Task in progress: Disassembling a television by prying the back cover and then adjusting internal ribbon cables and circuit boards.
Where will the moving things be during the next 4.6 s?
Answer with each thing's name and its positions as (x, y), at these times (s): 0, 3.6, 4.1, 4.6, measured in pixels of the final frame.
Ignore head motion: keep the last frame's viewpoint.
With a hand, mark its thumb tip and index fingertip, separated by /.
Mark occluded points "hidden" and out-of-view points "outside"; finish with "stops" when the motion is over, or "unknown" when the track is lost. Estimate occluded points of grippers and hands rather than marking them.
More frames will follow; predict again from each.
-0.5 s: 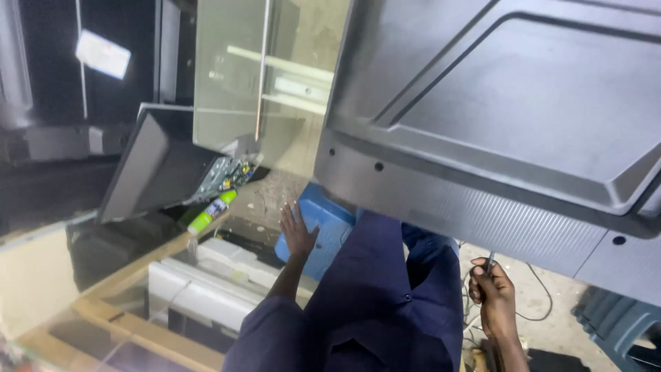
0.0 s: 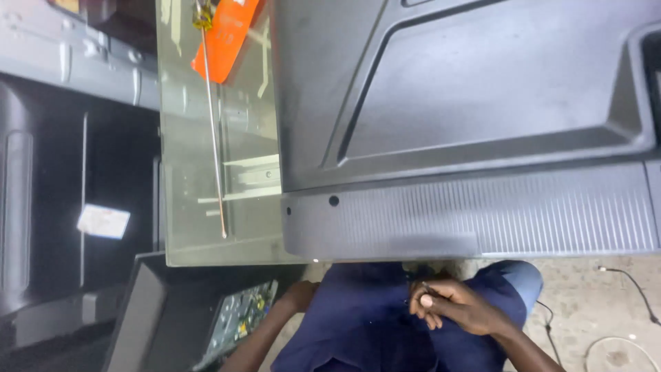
black metal tweezers: (424, 289) (292, 325) (296, 337) (307, 321)
left hand: (320, 286)/(317, 288) (351, 254)/(332, 233) unknown
right hand: (419, 299)/(414, 314) (269, 311)/(296, 291) (276, 327)/(304, 303) (282, 311)/(310, 284)

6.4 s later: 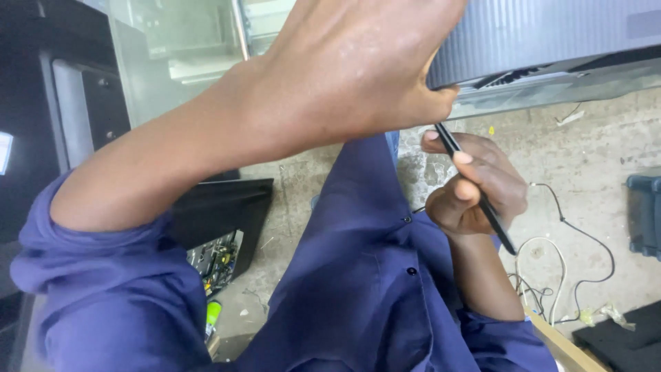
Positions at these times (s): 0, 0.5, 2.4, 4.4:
black metal tweezers: (475, 188) (539, 200) outside (533, 158)
left hand: (440, 86)/(433, 25) (468, 96)/outside unknown
right hand: (468, 194)/(464, 163) (540, 209)/(533, 175) outside/(633, 76) (489, 118)/(465, 115)

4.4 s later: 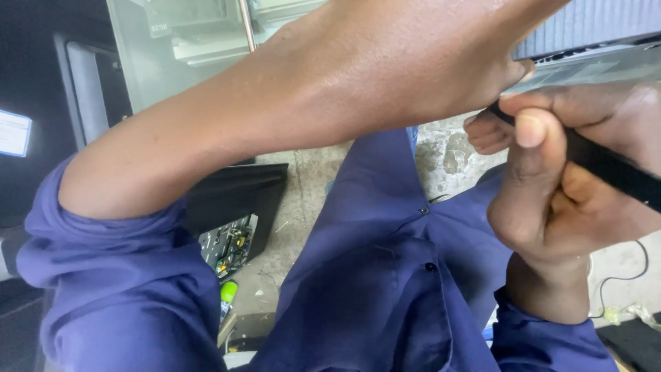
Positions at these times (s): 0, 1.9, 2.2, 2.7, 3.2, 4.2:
black metal tweezers: (589, 155) (597, 144) (555, 186) (490, 184) (501, 163) (478, 155)
right hand: (536, 106)/(503, 102) (555, 117)/(534, 106) (527, 165)/(538, 139) (478, 184)/(487, 170) (496, 202)/(513, 166) (483, 152)/(481, 149)

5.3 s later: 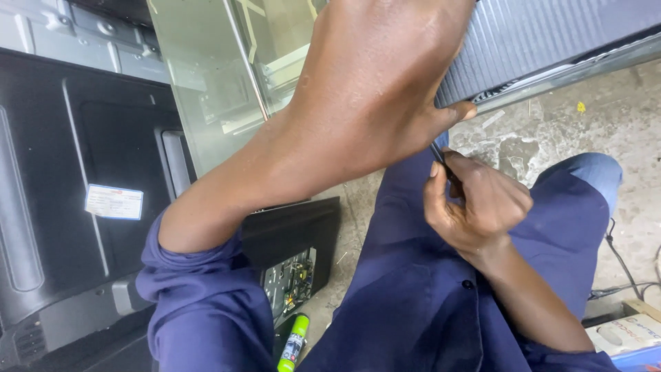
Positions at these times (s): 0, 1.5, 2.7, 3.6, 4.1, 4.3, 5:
black metal tweezers: (446, 167) (611, 85) (600, 82) outside outside outside outside
left hand: (464, 101)/(454, 12) (620, 56)/outside (643, 43)/outside outside outside outside outside
right hand: (441, 161)/(447, 154) (635, 90)/(621, 96) (618, 94)/(616, 79) outside outside outside outside

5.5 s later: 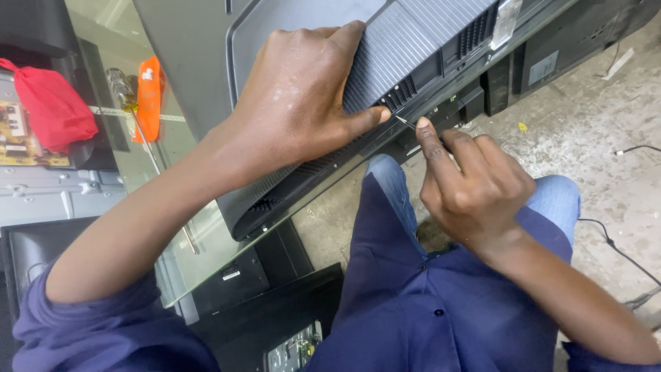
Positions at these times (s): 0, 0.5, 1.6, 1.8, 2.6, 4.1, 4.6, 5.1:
black metal tweezers: (408, 123) (414, 133) (499, 62) (501, 61) (501, 60) hidden hidden hidden
left hand: (388, 116)/(344, 66) (387, 114)/(349, 58) (417, 88)/(373, 39) (417, 88)/(374, 36) (417, 86)/(380, 26) (320, 178)/(286, 90) unknown
right hand: (448, 140)/(418, 121) (417, 137)/(421, 128) (512, 76)/(511, 71) (513, 71)/(511, 68) (515, 71)/(509, 71) (608, 277)/(594, 279) (635, 236)/(619, 244) (641, 203)/(622, 209)

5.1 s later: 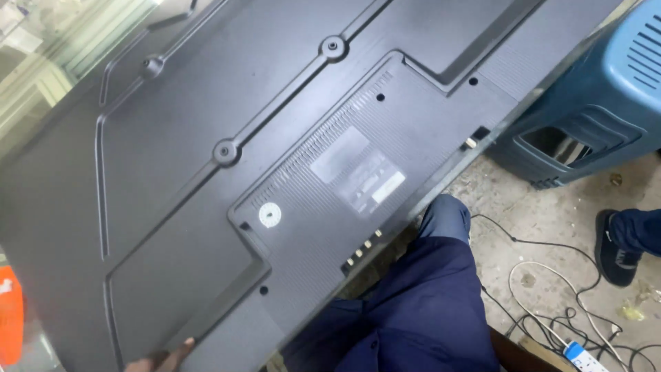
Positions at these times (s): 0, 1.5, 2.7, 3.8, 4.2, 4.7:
black metal tweezers: hidden (367, 298) (358, 297) (357, 291) stops
left hand: (191, 342)/(174, 357) (334, 309)/(287, 275) (336, 304)/(286, 293) stops
right hand: (480, 283)/(472, 285) (386, 309)/(377, 296) (383, 305)/(363, 303) (368, 293)/(364, 298) (372, 300)/(368, 300) (360, 297)/(363, 293)

